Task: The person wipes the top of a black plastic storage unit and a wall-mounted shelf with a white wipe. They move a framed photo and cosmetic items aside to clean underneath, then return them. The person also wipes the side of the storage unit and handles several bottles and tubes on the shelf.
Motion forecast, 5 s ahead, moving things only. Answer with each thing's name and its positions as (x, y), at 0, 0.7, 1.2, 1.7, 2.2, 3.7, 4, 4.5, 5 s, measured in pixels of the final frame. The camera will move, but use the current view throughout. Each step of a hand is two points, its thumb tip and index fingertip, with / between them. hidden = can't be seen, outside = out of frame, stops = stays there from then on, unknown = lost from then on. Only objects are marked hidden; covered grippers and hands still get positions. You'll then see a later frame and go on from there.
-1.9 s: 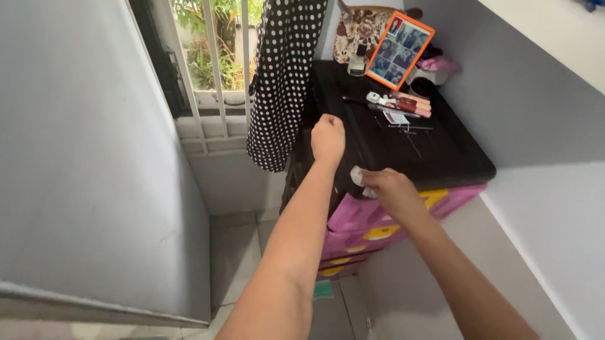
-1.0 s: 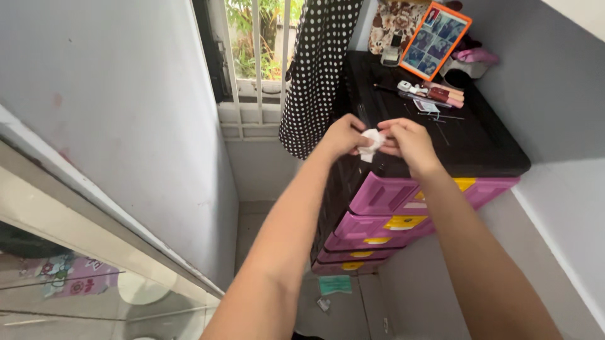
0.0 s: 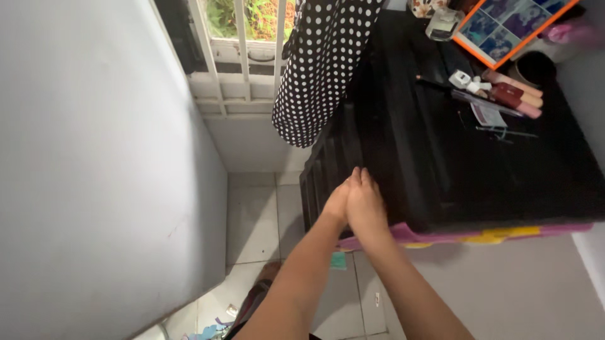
crumpled white wipe: hidden hidden hidden hidden (377, 203) hidden hidden hidden (365, 185)
left hand: (371, 197)/(373, 180) (362, 123)/(366, 123) (375, 160)/(378, 155) (375, 230)/(373, 226) (375, 203)/(377, 203) (366, 208)/(369, 207) (363, 169)/(367, 165) (351, 164)/(358, 156) (360, 189)/(362, 182)
right hand: (356, 188)/(360, 171) (359, 179)/(365, 158) (367, 182)/(380, 153) (362, 217)/(372, 191) (356, 201)/(361, 191) (343, 238)/(345, 231) (339, 228)/(341, 223) (335, 219)/(337, 218) (338, 254)/(340, 252)

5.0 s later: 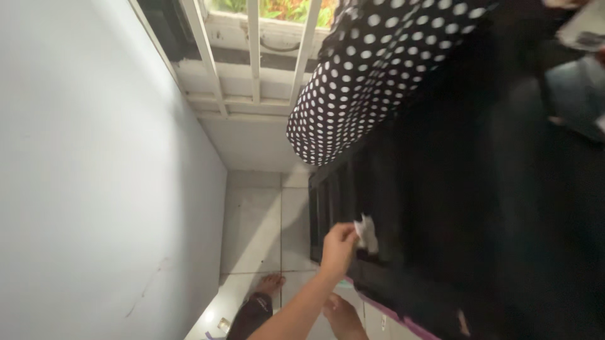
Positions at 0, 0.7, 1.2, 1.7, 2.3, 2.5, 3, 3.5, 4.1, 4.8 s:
crumpled white wipe: (366, 233) (393, 258) (375, 282) (387, 306) (390, 281) (477, 235) (538, 303) outside outside outside
left hand: (359, 238)/(363, 229) (389, 250)/(394, 250) (376, 279)/(377, 268) (377, 298)/(384, 289) (382, 264)/(387, 257) (447, 208)/(442, 200) (508, 270)/(512, 268) outside (573, 339)/(589, 324) (418, 318)/(419, 313)
right hand: (323, 301)/(325, 295) (344, 308)/(340, 293) (329, 319)/(335, 308) (328, 320)/(332, 305) (352, 286)/(353, 266) (453, 292)/(440, 273) outside outside outside outside

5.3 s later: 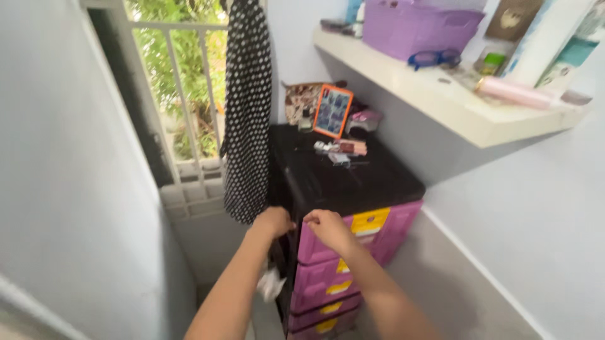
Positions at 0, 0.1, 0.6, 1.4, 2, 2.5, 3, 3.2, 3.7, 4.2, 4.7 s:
pink pack of wet wipes: (364, 117) (364, 117) (364, 117) (364, 117) (364, 117) (364, 117) (364, 117) (367, 117) (375, 116) (383, 115) (394, 131)
left hand: (295, 227)/(289, 224) (306, 202)/(302, 196) (354, 134)/(356, 133) (395, 19)/(396, 17) (361, 50)/(359, 52) (340, 104)/(339, 109) (368, 112)/(377, 107) (378, 117)/(380, 119) (385, 118)/(382, 113) (396, 99)/(388, 97) (387, 113)/(393, 102)
right hand: (309, 222)/(306, 217) (320, 201)/(316, 197) (363, 125)/(360, 123) (412, 22)/(414, 12) (415, 12)/(418, 4) (345, 93)/(342, 96) (363, 129)/(372, 126) (374, 128)/(383, 132) (375, 122)/(375, 126) (384, 123)/(375, 122) (420, 133)/(423, 134)

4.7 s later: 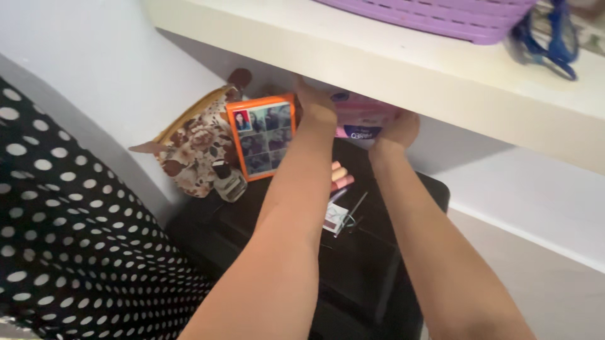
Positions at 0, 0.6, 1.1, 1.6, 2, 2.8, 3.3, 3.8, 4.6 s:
pink pack of wet wipes: (363, 117) (392, 164) (409, 190) (392, 205) (403, 198) (368, 176) (356, 114) (325, 94) hidden
white wipe sheet: hidden hidden hidden hidden (417, 161) (439, 193) (363, 159) (336, 135) (339, 148)
left hand: (328, 87)/(326, 66) (378, 125)/(374, 134) (393, 146)/(386, 131) (374, 193)/(376, 172) (380, 193)/(384, 172) (411, 136)/(397, 144) (338, 127)/(325, 111) (324, 94)/(311, 90) (358, 130)/(339, 115)
right hand: (398, 107)/(397, 104) (400, 183)/(405, 168) (406, 177)/(407, 173) (390, 191)/(389, 178) (456, 124)/(446, 128) (457, 154)/(441, 159) (369, 112)/(362, 98) (331, 105)/(328, 97) (358, 96)/(350, 89)

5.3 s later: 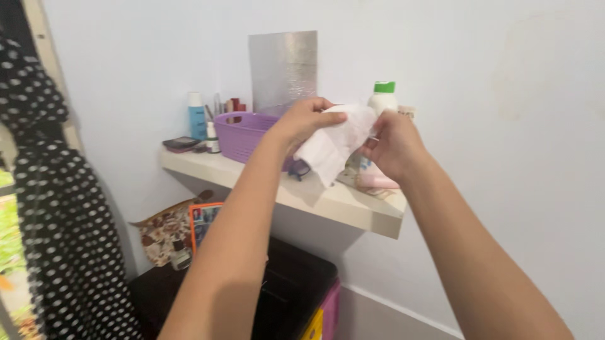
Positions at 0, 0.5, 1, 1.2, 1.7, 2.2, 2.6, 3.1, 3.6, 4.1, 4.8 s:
white wipe sheet: (335, 142) (416, 159) (440, 168) (453, 168) (384, 122) (328, 152) (295, 183) (273, 252) (282, 289) (287, 290) (294, 290)
pink electric toothbrush: (378, 181) (378, 181) (401, 185) (398, 168) (393, 117) (335, 139) (307, 170) (283, 238) (277, 263) (281, 264) (270, 272)
left hand: (346, 120)/(342, 119) (385, 151)/(382, 153) (410, 187)/(388, 174) (389, 182)/(386, 166) (370, 141)/(379, 131) (318, 148)/(322, 152) (297, 183)/(298, 189) (282, 268)/(284, 257) (280, 260)/(283, 265) (272, 253)/(281, 253) (267, 258)/(260, 263)
right hand: (370, 119)/(356, 114) (430, 132)/(424, 135) (473, 136)/(468, 139) (484, 139)/(477, 140) (384, 124)/(390, 114) (345, 151)/(330, 156) (308, 180)/(309, 176) (286, 244)/(284, 239) (286, 270)/(275, 273) (294, 276)/(291, 263) (308, 275)/(302, 268)

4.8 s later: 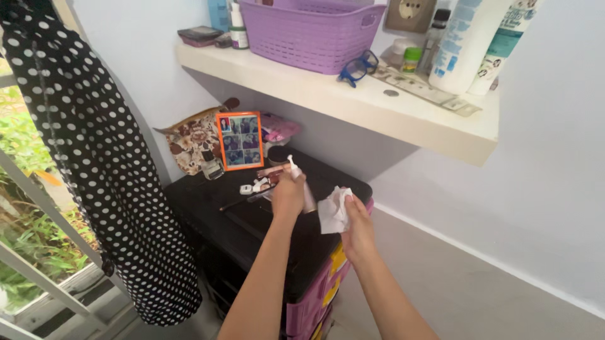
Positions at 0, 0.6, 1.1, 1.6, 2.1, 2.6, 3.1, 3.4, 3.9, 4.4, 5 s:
white wipe sheet: (334, 211) (336, 171) (390, 58) (376, 64) (298, 172) (339, 215) (351, 213) (367, 202) (357, 203) (339, 208) (318, 128)
pink electric toothbrush: (304, 191) hidden hidden hidden hidden (289, 217) (289, 217) (289, 217) (289, 217) (289, 217) hidden
blue eyeglasses: (359, 68) (359, 68) (370, 48) (373, 38) (292, 152) (349, 190) (362, 191) (353, 201) (353, 211) (277, 198) hidden
left hand: (302, 177)/(294, 181) (321, 147)/(313, 147) (349, 54)/(346, 58) (353, 48)/(345, 59) (282, 171)/(279, 174) (328, 214)/(331, 207) (345, 219)/(348, 217) (336, 215)/(335, 216) (337, 229)/(332, 228) (267, 207)/(263, 207) (316, 125)/(312, 128)
right hand: (349, 196)/(342, 189) (350, 150)/(338, 145) (413, 31)/(404, 26) (402, 43)/(392, 35) (310, 160)/(298, 152) (341, 205)/(344, 198) (359, 203)/(364, 200) (381, 199)/(376, 196) (365, 197)/(369, 190) (347, 198)/(348, 196) (322, 132)/(321, 125)

